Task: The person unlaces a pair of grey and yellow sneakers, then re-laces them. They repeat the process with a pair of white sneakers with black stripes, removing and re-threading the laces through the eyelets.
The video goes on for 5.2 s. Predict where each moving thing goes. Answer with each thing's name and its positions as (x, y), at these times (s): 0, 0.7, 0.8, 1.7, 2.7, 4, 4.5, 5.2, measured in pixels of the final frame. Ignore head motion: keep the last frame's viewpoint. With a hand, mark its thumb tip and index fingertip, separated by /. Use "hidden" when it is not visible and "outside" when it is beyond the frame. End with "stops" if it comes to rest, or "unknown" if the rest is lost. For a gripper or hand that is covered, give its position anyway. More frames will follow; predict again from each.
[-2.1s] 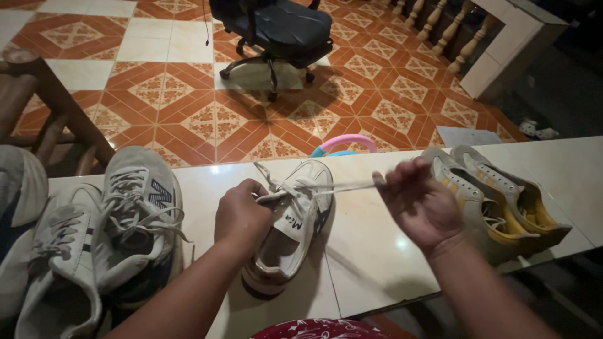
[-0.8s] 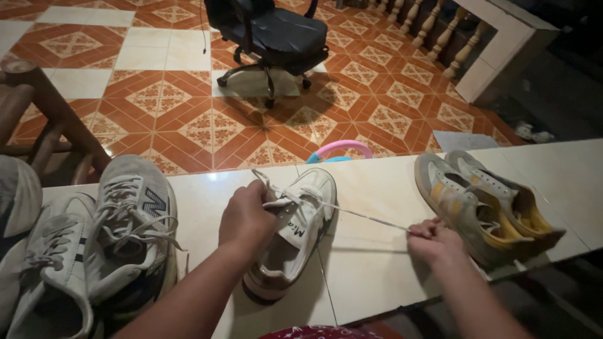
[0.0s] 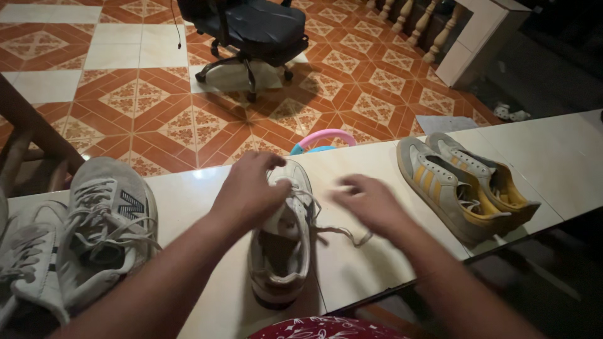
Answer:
white sneaker with black stripes: (283, 234) (303, 237) (302, 239) (298, 231) (302, 228) (303, 226) (298, 226) (301, 230)
white shoelace: (311, 215) (304, 199) (305, 202) (299, 200) (287, 190) (271, 195) (286, 191) (284, 198)
left hand: (282, 186)/(279, 165) (291, 203)/(287, 200) (293, 206)/(289, 200) (294, 182)/(295, 193) (271, 164)/(279, 170) (194, 151)/(187, 162) (290, 200)/(297, 221) (280, 200)/(276, 195)
right hand: (330, 195)/(341, 184) (313, 210)/(315, 199) (310, 213)/(313, 203) (319, 214)/(313, 203) (323, 217)/(315, 208) (327, 213)/(321, 202) (311, 208)/(320, 198) (295, 192)/(292, 183)

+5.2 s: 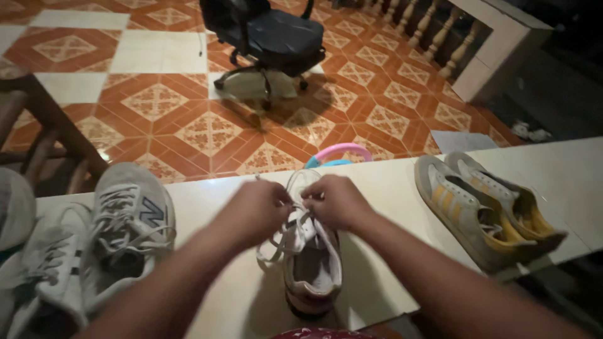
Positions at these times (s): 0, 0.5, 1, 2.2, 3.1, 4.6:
white sneaker with black stripes: (311, 243) (313, 248) (314, 246) (292, 245) (278, 237) (270, 233)
white shoelace: (296, 209) (299, 220) (308, 208) (309, 197) (295, 195) (290, 191)
left hand: (294, 211)/(289, 206) (292, 229)/(298, 217) (316, 234)/(292, 219) (291, 248)/(287, 201) (263, 206)/(259, 204) (250, 222)/(261, 193)
right hand: (308, 204)/(305, 195) (305, 197)/(306, 204) (315, 192)/(313, 194) (332, 189)/(328, 198) (329, 200)/(327, 212) (352, 174)/(351, 177)

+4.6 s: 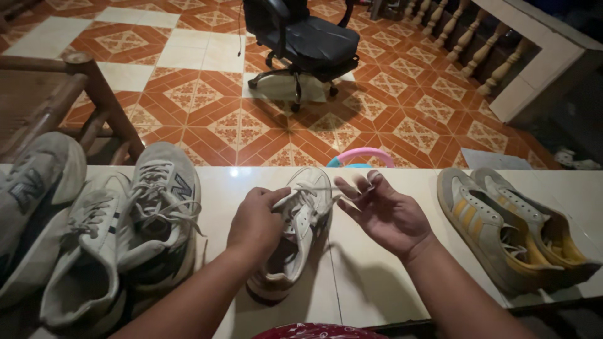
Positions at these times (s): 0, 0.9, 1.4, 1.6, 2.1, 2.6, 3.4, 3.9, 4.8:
white sneaker with black stripes: (294, 231) (296, 234) (308, 240) (310, 240) (324, 243) (322, 241) (327, 248) (294, 225) (306, 232)
white shoelace: (316, 191) (328, 220) (314, 199) (316, 198) (314, 195) (311, 190) (308, 188) (331, 175) (344, 218)
left hand: (276, 218)/(288, 192) (280, 220)/(277, 194) (315, 193)/(310, 189) (307, 199)/(303, 196) (304, 183)/(305, 195) (284, 157)/(293, 165) (316, 200)/(314, 178) (277, 220)/(264, 179) (280, 217)/(289, 204)
right hand: (378, 178)/(377, 181) (395, 202)/(386, 207) (318, 228)/(328, 195) (324, 257)/(327, 197) (353, 236)/(344, 210) (355, 239)/(340, 216) (307, 196)/(303, 197) (394, 154)/(384, 160) (366, 191)/(361, 195)

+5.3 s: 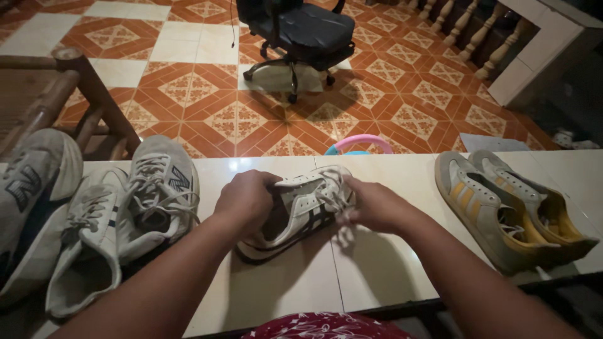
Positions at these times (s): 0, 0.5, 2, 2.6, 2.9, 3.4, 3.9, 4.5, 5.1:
white sneaker with black stripes: (297, 213) (300, 203) (301, 211) (321, 213) (320, 217) (294, 225) (267, 219) (255, 222) (269, 212)
white shoelace: (337, 200) (363, 174) (342, 184) (378, 129) (350, 128) (333, 152) (306, 190) (268, 243) (289, 236)
left hand: (261, 194)/(277, 182) (264, 188)/(279, 175) (287, 191)/(282, 186) (305, 208)/(314, 170) (320, 202)/(319, 196) (278, 132)/(278, 136) (206, 141)/(221, 150) (215, 141)/(220, 154) (257, 193)/(242, 183)
right hand: (347, 206)/(341, 189) (422, 160)/(425, 162) (344, 181)/(335, 176) (381, 125)/(351, 121) (359, 114)/(332, 110) (337, 142)/(317, 141) (305, 195)/(297, 187) (268, 241)/(268, 235) (275, 216)/(269, 214)

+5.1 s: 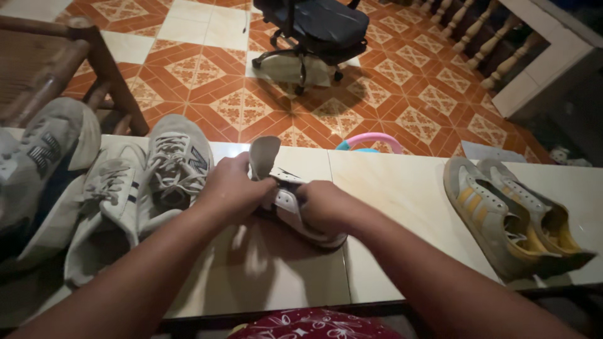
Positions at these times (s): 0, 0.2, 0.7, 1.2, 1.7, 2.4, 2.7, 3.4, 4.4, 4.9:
white sneaker with black stripes: (283, 202) (286, 199) (305, 202) (399, 203) (456, 208) (448, 212) stops
white shoelace: (303, 227) (309, 225) (324, 220) (324, 220) (324, 220) hidden hidden hidden hidden hidden
grey New Balance sneaker: (176, 174) (176, 174) (176, 174) (176, 174) (176, 174) (176, 174) (176, 174) (121, 208) (155, 270) (239, 266)
left hand: (273, 182)/(258, 171) (281, 181)/(257, 168) (305, 190)/(277, 161) (389, 199)/(404, 170) (447, 211)/(460, 212) (397, 218)/(406, 203) (305, 237)/(314, 216) (141, 279)/(145, 249) (208, 247)/(208, 230) (250, 245)/(231, 206)
right hand: (290, 206)/(283, 204) (304, 202)/(304, 191) (333, 199)/(335, 181) (433, 201)/(432, 204) (483, 217)/(486, 217) (434, 167)/(437, 145) (317, 191)/(311, 170) (172, 225)/(167, 198) (225, 291)/(224, 259) (262, 232)/(272, 199)

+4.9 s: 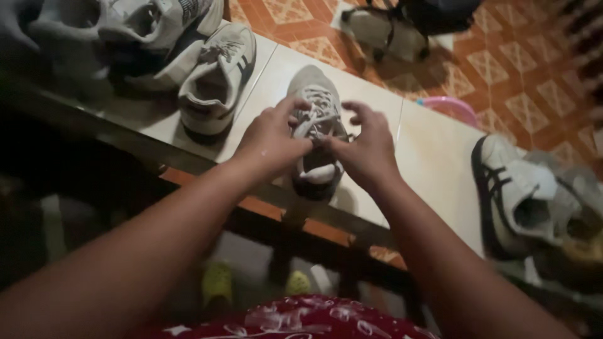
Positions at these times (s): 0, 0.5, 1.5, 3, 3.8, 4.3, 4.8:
grey New Balance sneaker: (316, 130) (314, 119) (311, 120) (371, 138) (364, 142) (324, 153) (343, 146)
New Balance sneaker's off-white lace: (318, 115) (325, 108) (317, 96) (411, 120) (376, 117) (342, 140) (353, 127)
left hand: (312, 142)/(304, 105) (317, 121)/(327, 103) (298, 81)/(303, 72) (391, 110)/(403, 107) (374, 78)/(370, 72) (325, 78)/(304, 63) (357, 94)/(352, 76)
right hand: (325, 135)/(341, 111) (376, 89)/(368, 99) (316, 69)/(314, 71) (563, 116)/(559, 112) (402, 109)/(398, 115) (387, 95)/(385, 107) (375, 102)/(391, 85)

